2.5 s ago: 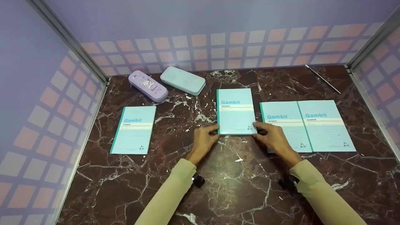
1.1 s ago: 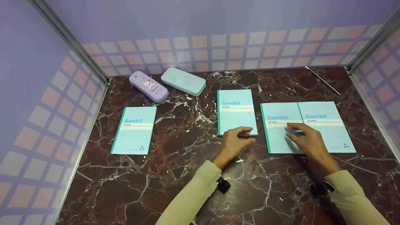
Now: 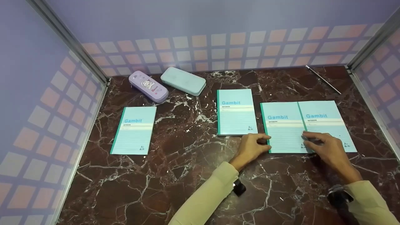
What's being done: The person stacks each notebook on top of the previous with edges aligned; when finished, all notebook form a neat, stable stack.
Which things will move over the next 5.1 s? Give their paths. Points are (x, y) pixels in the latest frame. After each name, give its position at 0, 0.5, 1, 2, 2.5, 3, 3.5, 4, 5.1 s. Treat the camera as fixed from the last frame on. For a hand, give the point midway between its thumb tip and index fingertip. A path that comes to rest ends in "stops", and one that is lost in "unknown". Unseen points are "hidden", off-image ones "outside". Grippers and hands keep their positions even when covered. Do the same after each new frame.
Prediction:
light blue Gambit notebook: (286, 127) (286, 127) (286, 126) (285, 124) (284, 123) (282, 123) (282, 121) (276, 116) (245, 110)
left hand: (268, 139) (269, 138) (270, 136) (267, 129) (264, 127) (261, 127) (261, 128) (254, 127) (225, 123)
right hand: (301, 135) (300, 136) (299, 137) (301, 134) (303, 133) (300, 133) (301, 131) (296, 127) (262, 118)

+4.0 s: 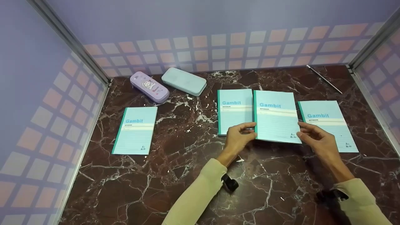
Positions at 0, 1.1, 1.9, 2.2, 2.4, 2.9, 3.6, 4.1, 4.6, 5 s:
light blue Gambit notebook: (276, 116) (246, 110) (237, 109) stops
left hand: (255, 127) (225, 123) (217, 121) (217, 122) (218, 123) (218, 123) (220, 126) stops
right hand: (297, 127) (263, 118) (252, 117) (252, 118) (252, 118) (252, 120) (253, 125) stops

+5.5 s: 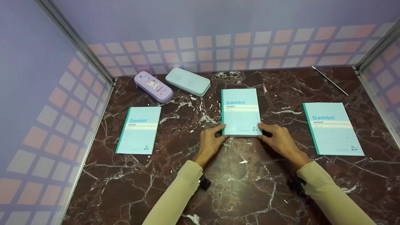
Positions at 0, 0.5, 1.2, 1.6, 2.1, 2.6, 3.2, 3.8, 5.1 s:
left hand: (223, 127) (219, 124) (179, 120) (161, 122) (141, 124) (126, 127) (116, 134) (118, 137) (120, 138)
right hand: (257, 127) (254, 119) (213, 127) (193, 132) (177, 135) (165, 134) (157, 137) (151, 143) (157, 135)

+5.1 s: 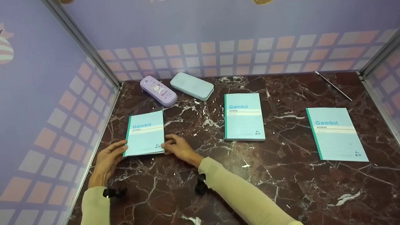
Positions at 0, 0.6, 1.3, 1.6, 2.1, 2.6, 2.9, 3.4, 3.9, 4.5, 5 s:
light blue Gambit notebook: (146, 133) (152, 133) (169, 121) (179, 116) (196, 109) (214, 107) (224, 108) (233, 110) (241, 111) (243, 114) (243, 114)
left hand: (126, 141) (133, 145) (150, 137) (159, 131) (175, 124) (193, 119) (202, 119) (213, 121) (221, 123) (225, 125) (226, 126)
right hand: (161, 138) (168, 139) (186, 131) (195, 126) (212, 121) (229, 121) (238, 121) (248, 123) (256, 124) (259, 125) (260, 127)

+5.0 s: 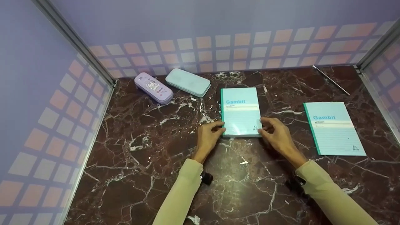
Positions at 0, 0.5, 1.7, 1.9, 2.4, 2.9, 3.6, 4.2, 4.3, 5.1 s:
left hand: (223, 123) (224, 128) (223, 127) (223, 127) (231, 121) (254, 119) (285, 129) (303, 137) (305, 138) (311, 140)
right hand: (257, 123) (257, 125) (258, 127) (258, 127) (269, 125) (292, 121) (325, 123) (343, 128) (346, 129) (349, 132)

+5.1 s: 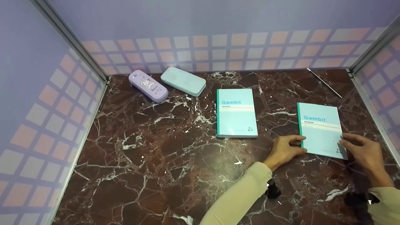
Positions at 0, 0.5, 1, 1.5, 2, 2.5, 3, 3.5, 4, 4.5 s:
light blue Gambit notebook: (322, 131) (317, 129) (317, 129) (312, 124) (296, 114) (272, 108) (250, 106) (238, 108) (237, 110) (237, 111)
left hand: (304, 141) (300, 138) (300, 135) (290, 132) (273, 127) (249, 122) (228, 121) (218, 123) (217, 124) (218, 127)
right hand: (340, 134) (332, 134) (333, 141) (330, 130) (315, 123) (289, 116) (266, 114) (252, 116) (251, 118) (251, 122)

